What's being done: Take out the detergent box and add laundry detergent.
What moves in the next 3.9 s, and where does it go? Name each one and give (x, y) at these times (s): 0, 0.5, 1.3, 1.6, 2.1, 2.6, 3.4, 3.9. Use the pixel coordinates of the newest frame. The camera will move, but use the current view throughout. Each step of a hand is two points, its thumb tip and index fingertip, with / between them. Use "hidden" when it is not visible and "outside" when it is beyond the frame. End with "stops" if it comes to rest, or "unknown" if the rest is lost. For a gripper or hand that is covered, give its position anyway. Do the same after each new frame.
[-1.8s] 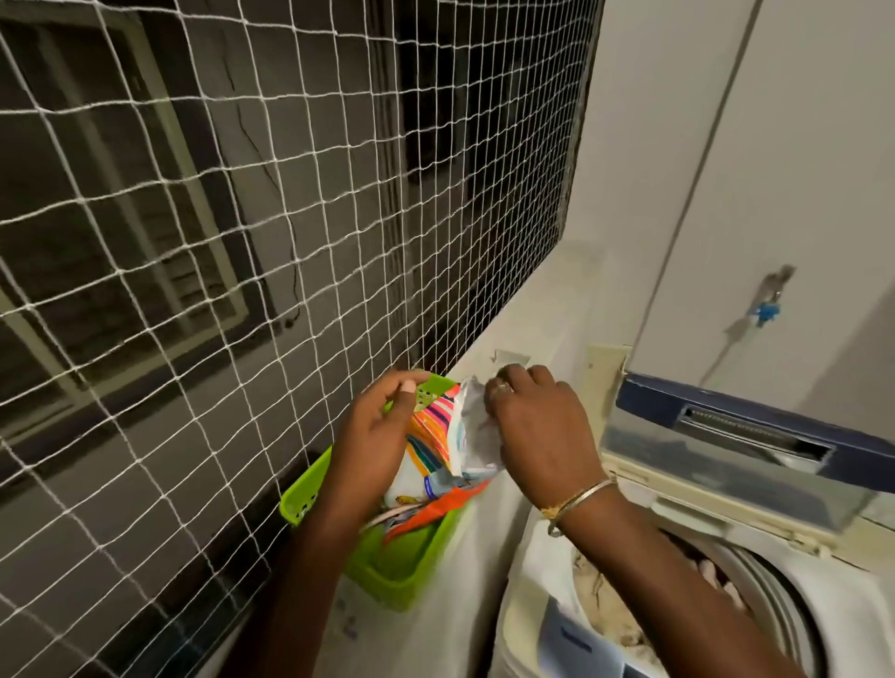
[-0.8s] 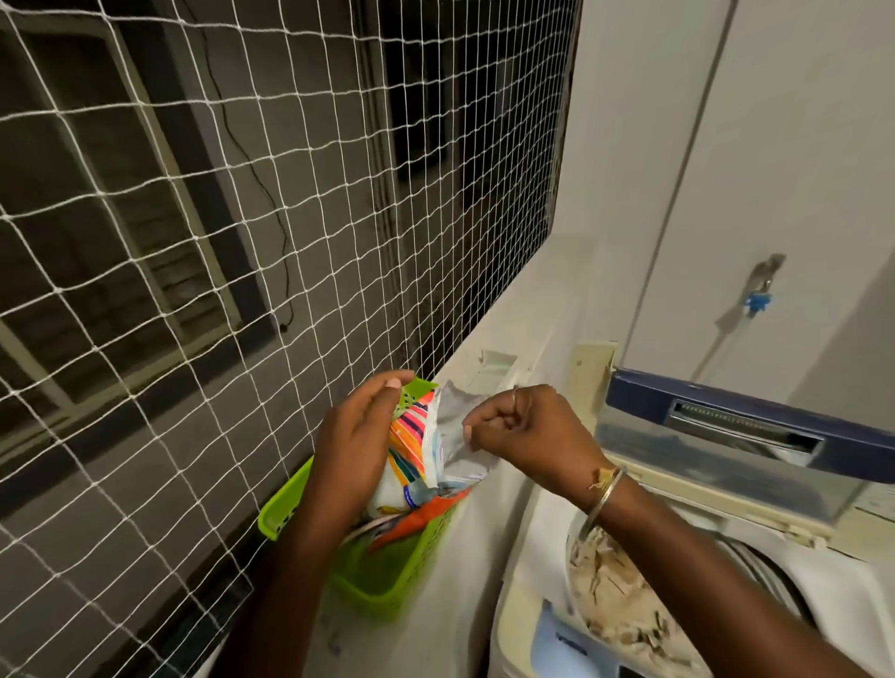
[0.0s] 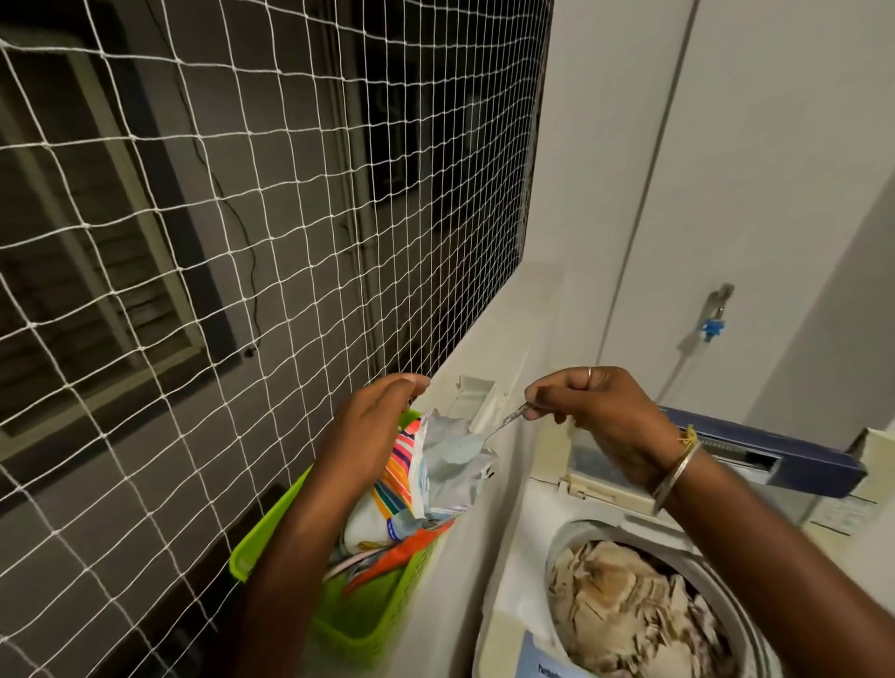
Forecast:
metal spoon: (487, 433) (501, 382) (478, 380) (479, 390) (483, 393) (493, 382) (508, 362) hidden
left hand: (405, 377)/(433, 379) (421, 355)/(445, 369) (386, 374)/(412, 378) (381, 376)/(410, 377) (384, 377)/(415, 376) (385, 384)/(420, 381) (405, 377)/(441, 387) (426, 391)/(461, 395)
right hand: (540, 391)/(529, 394) (544, 341)/(537, 348) (498, 346)/(499, 357) (494, 352)/(497, 365) (504, 359)/(502, 367) (516, 353)/(513, 358) (553, 332)/(546, 336) (450, 451)/(446, 455)

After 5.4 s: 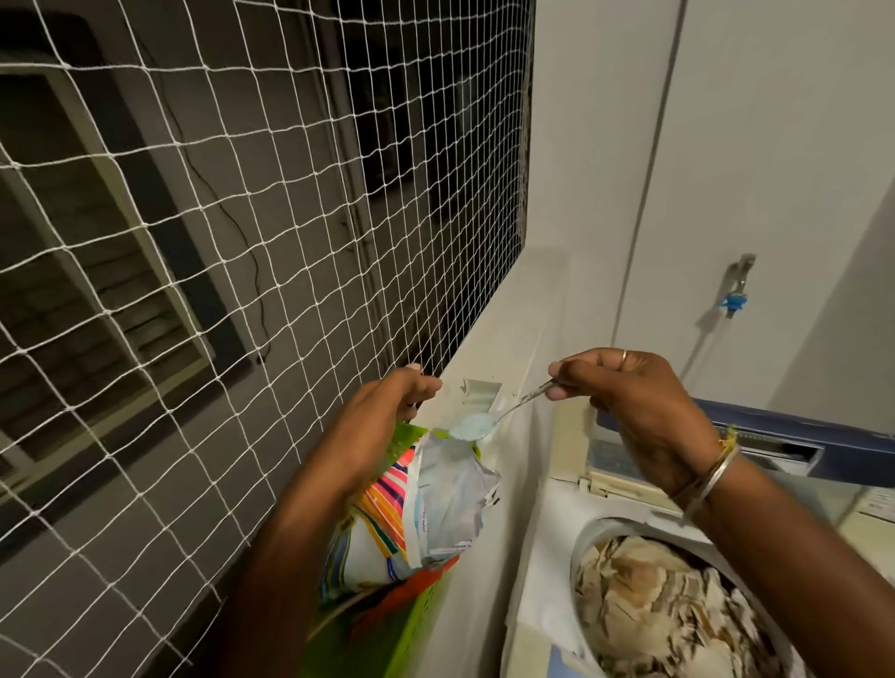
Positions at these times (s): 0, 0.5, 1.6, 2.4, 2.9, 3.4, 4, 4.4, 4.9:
metal spoon: (499, 415) (512, 377) (500, 387) (517, 392) (479, 463) hidden hidden hidden hidden
left hand: (414, 366)/(447, 381) (446, 373)/(456, 390) (451, 408)/(441, 427) (436, 395)/(453, 404) (413, 415)/(444, 418) (405, 436)/(434, 452) (487, 430)/(492, 383) (569, 420)/(550, 364) (565, 422)/(522, 383)
right hand: (562, 362)/(555, 370) (549, 347)/(549, 355) (523, 355)/(520, 361) (563, 357)/(558, 361) (536, 420)/(531, 418) (460, 466)/(461, 456) (505, 447)/(498, 449) (565, 417)/(558, 412) (567, 400)/(557, 396)

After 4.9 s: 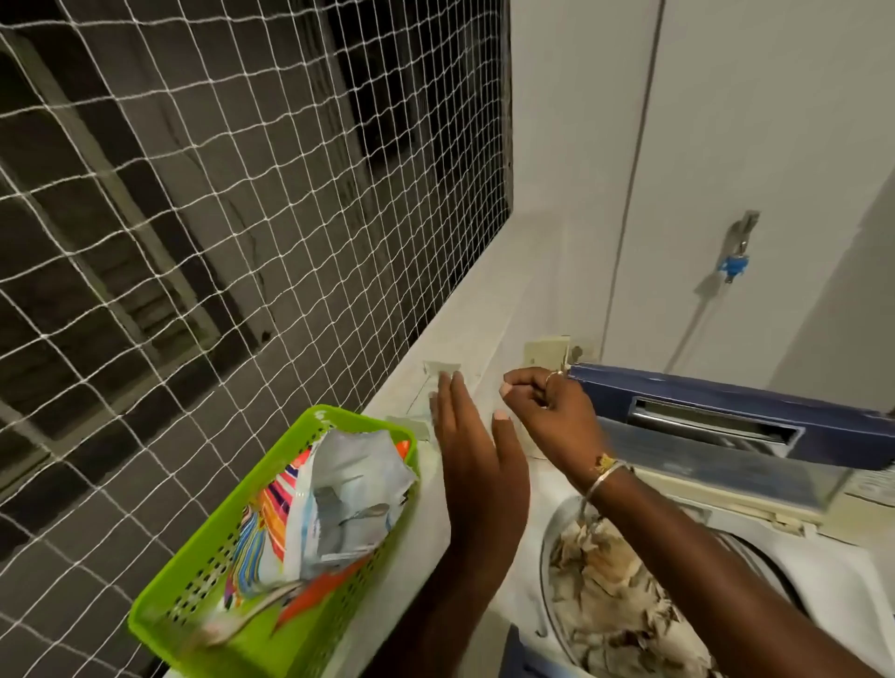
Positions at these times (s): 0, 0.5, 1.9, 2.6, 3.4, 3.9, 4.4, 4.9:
white detergent drawer: (429, 393) (435, 400) (538, 463) (723, 600) (807, 644) (705, 574) (681, 536) (666, 522)
left hand: (495, 412)/(453, 369) (480, 429)/(413, 421) (513, 490)/(495, 447) (648, 590)/(628, 535) (714, 627)/(705, 583) (660, 557)/(660, 556) (645, 522)/(638, 518) (633, 507)/(633, 513)
right hand: (510, 385)/(502, 380) (456, 355)/(457, 351) (604, 460)/(605, 452) (815, 642)/(822, 628) outside (755, 581)/(755, 558) (723, 544)/(708, 561) (704, 532)/(695, 533)

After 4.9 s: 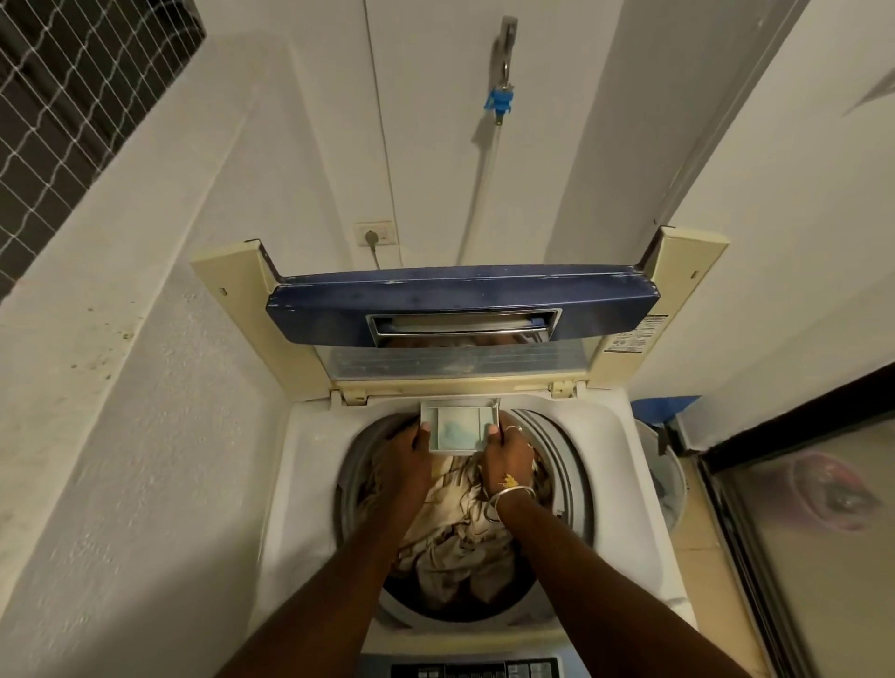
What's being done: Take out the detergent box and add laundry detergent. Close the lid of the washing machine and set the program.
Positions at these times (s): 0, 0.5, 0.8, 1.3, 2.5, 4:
right hand: (495, 424)/(489, 424) (496, 418)/(490, 414) (494, 418)/(491, 416) (498, 420)/(493, 420) (494, 418)/(488, 425) (515, 422)/(492, 422)

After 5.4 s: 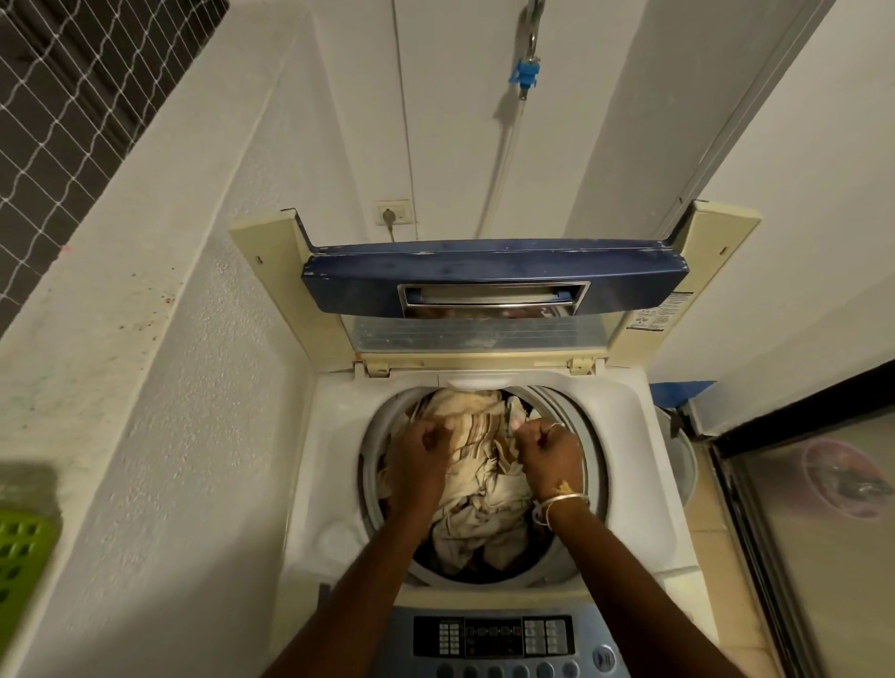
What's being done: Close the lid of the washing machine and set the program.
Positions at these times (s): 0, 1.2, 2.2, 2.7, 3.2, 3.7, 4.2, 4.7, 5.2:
blue and cream washing machine lid: (491, 303) (491, 303) (490, 301) (493, 308) (497, 331) (499, 405) (488, 445) stops
left hand: (446, 431)/(451, 437) (455, 435)/(440, 425) (471, 344)/(464, 296) (470, 342)/(465, 306) (470, 403)/(467, 376) (478, 477)/(462, 482) (464, 575)/(459, 576) (463, 581)/(462, 556) (462, 588)/(463, 564)
right hand: (514, 429)/(511, 441) (508, 426)/(525, 425) (480, 343)/(503, 291) (481, 353)/(502, 310) (484, 417)/(506, 366) (486, 523)/(523, 492) (506, 576)/(515, 584) (516, 590)/(503, 579) (504, 575)/(498, 571)

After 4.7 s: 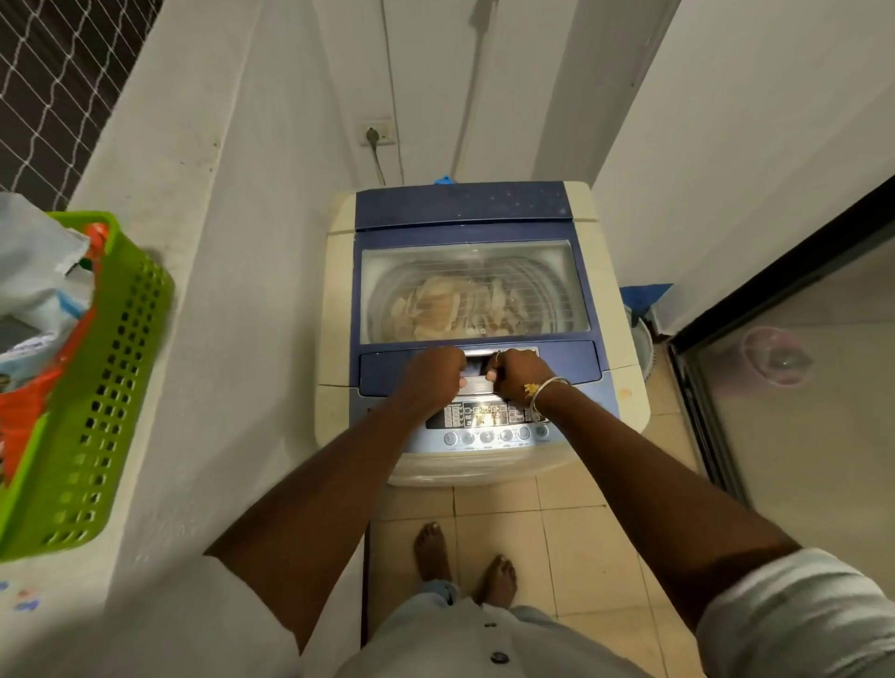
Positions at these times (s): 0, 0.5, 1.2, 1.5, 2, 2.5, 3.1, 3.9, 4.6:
left hand: (460, 381)/(459, 369) (460, 387)/(459, 374) (454, 386)/(463, 371) (473, 428)/(473, 395) (491, 466)/(476, 431) (491, 476)/(475, 434) (482, 473)/(465, 434) (482, 509)/(465, 462) (617, 496)/(604, 445)
right hand: (501, 382)/(491, 380) (491, 374)/(487, 377) (498, 381)/(489, 367) (516, 428)/(516, 401) (542, 481)/(549, 432) (556, 470)/(570, 422) (559, 470)/(574, 423) (555, 510)/(567, 456) (656, 506)/(689, 460)

